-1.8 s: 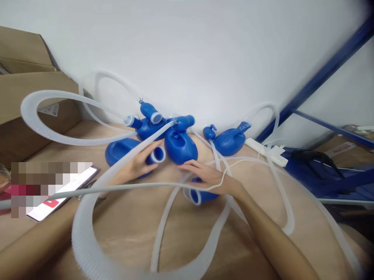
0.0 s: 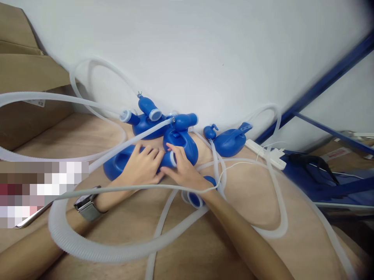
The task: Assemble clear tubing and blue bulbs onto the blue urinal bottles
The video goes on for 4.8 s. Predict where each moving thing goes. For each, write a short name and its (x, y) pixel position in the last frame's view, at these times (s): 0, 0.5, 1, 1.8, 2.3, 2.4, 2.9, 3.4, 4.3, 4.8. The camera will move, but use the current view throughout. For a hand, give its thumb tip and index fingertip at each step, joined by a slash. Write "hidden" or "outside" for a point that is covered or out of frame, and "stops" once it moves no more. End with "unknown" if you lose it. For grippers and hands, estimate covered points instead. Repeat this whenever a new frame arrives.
blue bulb with clip handle: (202, 192) (202, 192) (202, 192) (202, 192) (202, 192) (202, 192) (202, 192) (202, 192) (209, 194) (190, 171)
translucent cap with strap: (185, 195) (185, 195) (185, 195) (185, 195) (185, 195) (187, 196) (193, 160) (196, 155) (170, 171) (171, 165)
left hand: (164, 165)/(162, 153) (164, 164)/(161, 155) (162, 165)/(162, 152) (162, 162)/(159, 155) (166, 163)/(160, 152) (166, 163)/(159, 152) (165, 161)/(157, 149) (177, 176)/(179, 152) (182, 181)/(172, 165) (177, 165)/(173, 154)
right hand: (162, 166)/(164, 143) (163, 166)/(166, 139) (163, 168)/(159, 147) (161, 160)/(167, 132) (175, 187)/(176, 173) (179, 186)/(180, 185) (195, 148)/(202, 151) (185, 153)/(196, 155) (211, 206)/(195, 184) (181, 182)/(190, 158)

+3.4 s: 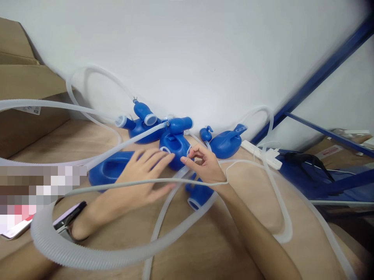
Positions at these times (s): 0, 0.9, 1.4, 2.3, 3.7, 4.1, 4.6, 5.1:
blue bulb with clip handle: (201, 193) (206, 197) (185, 174) (183, 179) (176, 187) (178, 193) (179, 196) (179, 198)
translucent cap with strap: (188, 158) (164, 175) (165, 169) (165, 180) (165, 191) (163, 195) (161, 197) (166, 188)
left hand: (172, 179)/(173, 156) (177, 184)/(167, 168) (172, 168)/(169, 158) (176, 191)/(171, 161) (173, 189)/(178, 171) (171, 195)/(177, 172) (171, 195)/(178, 175) (171, 198)/(177, 176)
right hand: (180, 156)/(190, 158) (207, 209)/(192, 186) (177, 186)/(185, 161) (174, 190)/(183, 167) (189, 162)/(182, 153) (179, 168)/(172, 171) (179, 171)/(180, 171) (183, 176)/(182, 175)

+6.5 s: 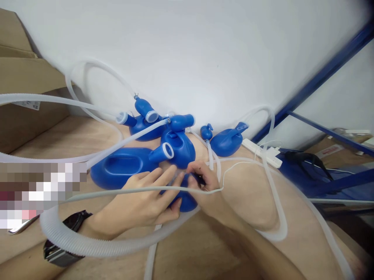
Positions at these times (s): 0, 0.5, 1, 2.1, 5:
blue urinal bottle: (126, 166) (126, 166) (126, 166) (135, 164) (129, 169)
blue bulb with clip handle: (185, 198) (186, 192) (189, 186) (203, 178) (207, 184)
translucent cap with strap: (177, 182) (176, 180) (176, 174) (191, 170) hidden
clear corrugated tubing with connector cap: (152, 250) (152, 250) (152, 250) (152, 250) (211, 172)
left hand: (179, 194)/(182, 174) (178, 194)/(184, 176) (176, 190)/(190, 177) (139, 177)/(124, 183) (168, 175)/(161, 184)
right hand: (188, 177)/(184, 175) (189, 176)/(186, 178) (189, 169)/(186, 172) (200, 160)/(199, 167) (193, 158)/(228, 118)

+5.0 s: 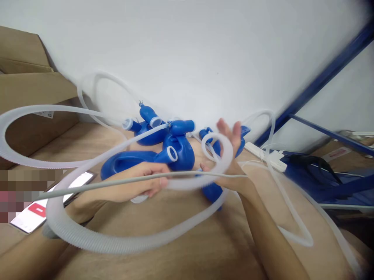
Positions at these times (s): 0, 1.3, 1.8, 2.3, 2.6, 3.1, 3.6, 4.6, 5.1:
blue urinal bottle: (133, 164) (133, 164) (133, 164) (138, 172) stops
clear corrugated tubing with connector cap: (213, 174) (200, 135) (200, 137) (215, 136) (209, 132) (201, 141) (196, 142) (205, 115) (198, 134)
left hand: (173, 178)/(166, 187) (175, 145)/(178, 137) (183, 153)/(184, 140) (165, 156)/(166, 144) (167, 160)/(174, 146) (168, 161)/(173, 147) (168, 164)/(173, 148) (169, 166)/(174, 149) (168, 169)/(178, 150)
right hand: (196, 162)/(228, 124) (205, 141)/(199, 130) (179, 156)/(179, 133) (185, 150)/(189, 138) (197, 144)/(194, 139) (179, 164)/(180, 159) (174, 161)/(170, 152) (190, 153)/(187, 145) (180, 165)/(174, 151)

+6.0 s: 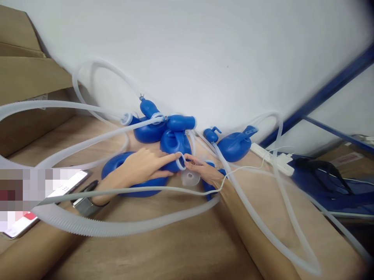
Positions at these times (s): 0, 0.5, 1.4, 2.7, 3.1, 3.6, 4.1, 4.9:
clear corrugated tubing with connector cap: (194, 143) (197, 145) (211, 141) (205, 144) (205, 145) (204, 143) (202, 143) (199, 142)
left hand: (170, 172)/(179, 154) (171, 174)/(176, 150) (177, 172)/(179, 151) (169, 155)/(157, 158) (164, 157)/(160, 161) (164, 160)/(161, 163) (163, 159)/(157, 163) (161, 161)/(157, 164)
right hand: (183, 162)/(180, 164) (184, 152)/(180, 158) (165, 159)/(177, 139) (170, 171)/(174, 150) (171, 171)/(173, 148) (171, 172)/(178, 159) (171, 170)/(176, 159) (171, 171)/(170, 158)

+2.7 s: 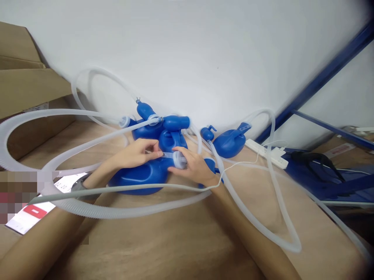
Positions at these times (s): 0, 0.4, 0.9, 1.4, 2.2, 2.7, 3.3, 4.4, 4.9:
left hand: (166, 153)/(155, 156) (161, 155)/(157, 159) (161, 158)/(159, 161) (160, 157)/(155, 161) (158, 159)/(155, 163) (162, 161)/(160, 163) (160, 162)/(161, 164) (164, 172)/(174, 152) (169, 173)/(179, 153)
right hand: (167, 168)/(171, 148) (168, 168)/(170, 147) (168, 169)/(175, 157) (169, 167)/(173, 157) (168, 168)/(167, 156) (162, 164)/(171, 159) (166, 161)/(171, 160) (171, 171)/(173, 162) (182, 172)/(182, 165)

